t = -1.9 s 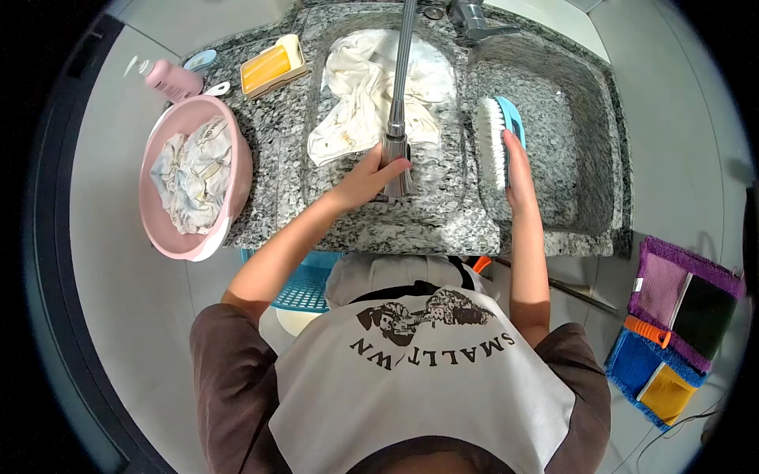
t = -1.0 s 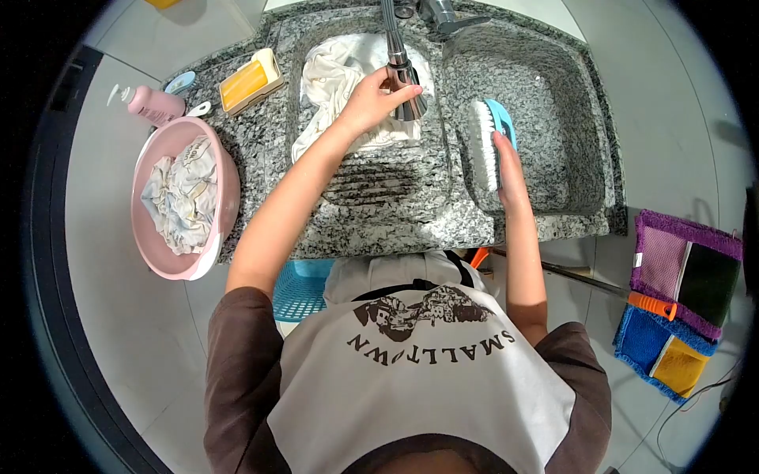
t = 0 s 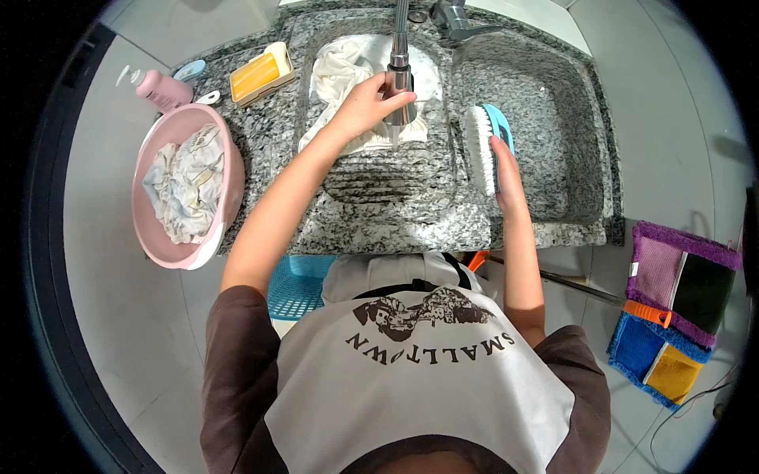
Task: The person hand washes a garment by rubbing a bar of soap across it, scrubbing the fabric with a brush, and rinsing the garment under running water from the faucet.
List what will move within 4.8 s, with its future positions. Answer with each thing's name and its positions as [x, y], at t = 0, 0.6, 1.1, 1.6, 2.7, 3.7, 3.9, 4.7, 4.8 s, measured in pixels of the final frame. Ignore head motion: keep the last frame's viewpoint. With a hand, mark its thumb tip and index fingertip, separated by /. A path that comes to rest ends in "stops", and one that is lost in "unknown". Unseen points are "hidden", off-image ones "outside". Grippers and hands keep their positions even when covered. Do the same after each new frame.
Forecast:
chrome faucet spray head: [400, 96] [420, 88] [378, 81] [339, 88] [403, 25] outside stops
blue scrub brush with white bristles: [487, 148] [486, 149] [488, 150] [488, 148] [492, 149] [496, 153] [498, 154] [498, 159] [504, 164]
cream patterned shorts: [353, 95] [353, 95] [353, 95] [353, 95] [353, 95] [361, 82] [363, 82] [384, 82] [383, 78]
left hand: [415, 98]/[399, 97] [435, 90]/[417, 88] [394, 82]/[377, 75] [354, 86]/[337, 84] [419, 19]/[396, 25] [383, 113]/[374, 98] [384, 113]/[375, 99] [394, 112]/[399, 104] [394, 109]/[397, 101]
right hand: [495, 136]/[485, 136] [491, 137]/[486, 139] [494, 139]/[486, 140] [494, 136]/[487, 138] [496, 138]/[491, 140] [499, 139]/[495, 144] [502, 141]/[501, 148] [504, 147]/[500, 153] [508, 152]/[505, 158]

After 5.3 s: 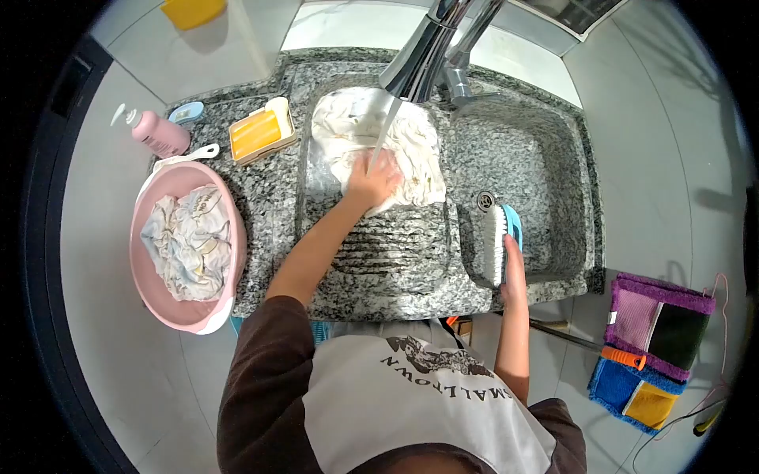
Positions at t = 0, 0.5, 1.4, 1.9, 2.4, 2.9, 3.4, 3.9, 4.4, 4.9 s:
blue scrub brush with white bristles: [502, 242] [492, 235] [494, 233] [486, 226] [490, 233] [499, 239] [495, 238] [449, 203] [366, 177] [361, 167]
cream patterned shorts: [384, 148] [383, 150] [363, 154] [363, 148] [363, 145] [361, 138] [370, 164] [366, 175] [358, 212] [354, 213]
left hand: [396, 179]/[393, 163] [384, 173]/[371, 151] [388, 198]/[383, 186] [392, 188]/[391, 169] [388, 176]/[376, 157] [386, 169]/[375, 156] [385, 193]/[381, 176] [381, 235]/[369, 208] [363, 261]/[352, 243] [356, 267]/[352, 257]
right hand: [508, 234]/[499, 233] [500, 227]/[491, 224] [498, 224]/[491, 220] [487, 217]/[487, 213] [491, 226]/[491, 220] [500, 233]/[499, 230] [496, 230]/[493, 227] [429, 216]/[445, 191] [356, 203]/[357, 175] [350, 197]/[350, 175]

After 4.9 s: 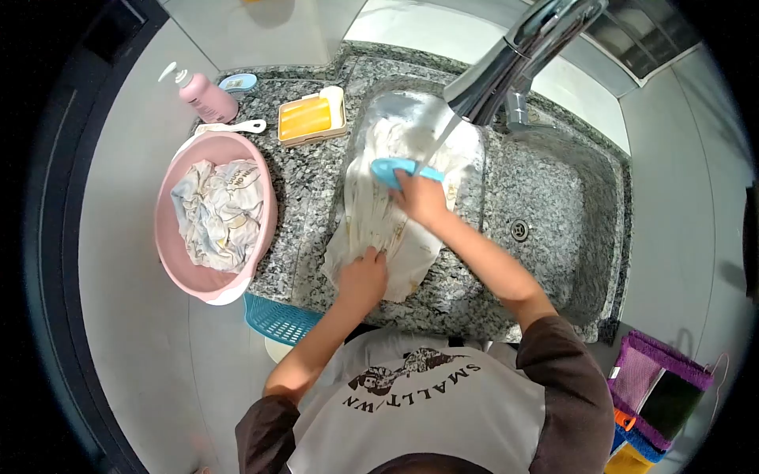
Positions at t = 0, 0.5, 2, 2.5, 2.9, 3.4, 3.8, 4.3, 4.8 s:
blue scrub brush with white bristles: [406, 173] [365, 210] [387, 183] [431, 137] [426, 184] [427, 193] [371, 220] [369, 223] [369, 228]
cream patterned shorts: [389, 216] [387, 201] [390, 230] [394, 220] [392, 227] [387, 233] [386, 243] [382, 245] [379, 243]
left hand: [381, 271]/[379, 260] [389, 277]/[389, 263] [396, 290]/[395, 278] [394, 292]/[393, 283] [388, 299]/[388, 289] [368, 306]/[365, 302] stops
right hand: [389, 200]/[393, 178] [368, 220]/[368, 197] [387, 201]/[392, 173] [417, 157]/[426, 140] [416, 203]/[420, 181] [416, 208]/[421, 186] [370, 227]/[373, 204] [370, 226]/[370, 205] [370, 236]/[374, 212]

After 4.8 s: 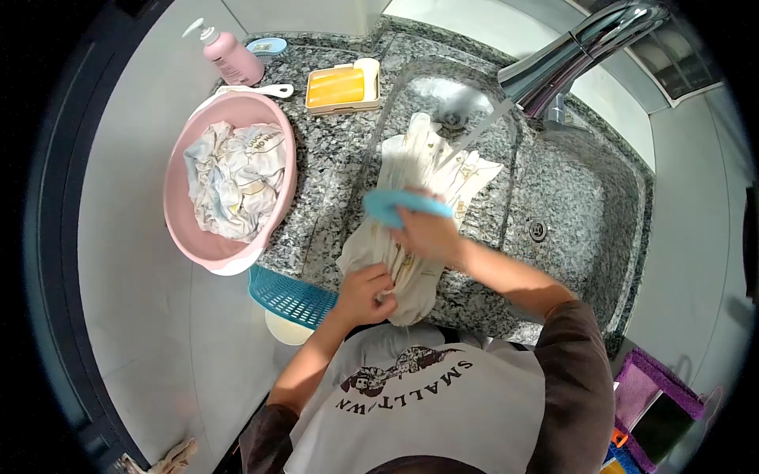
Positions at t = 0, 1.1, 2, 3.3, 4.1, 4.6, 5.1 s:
blue scrub brush with white bristles: [406, 207] [495, 138] [520, 261] [540, 259] stops
cream patterned shorts: [403, 225] [416, 216] [436, 172] [454, 172] [560, 161] [578, 104] [438, 218]
left hand: [388, 295]/[384, 290] [432, 281]/[434, 237] [461, 202]/[467, 186] [476, 140]/[475, 120] unknown
right hand: [394, 217]/[400, 192] [476, 150]/[493, 133] [507, 263]/[527, 251] [419, 224]/[424, 201] [709, 152]/[709, 121] unknown

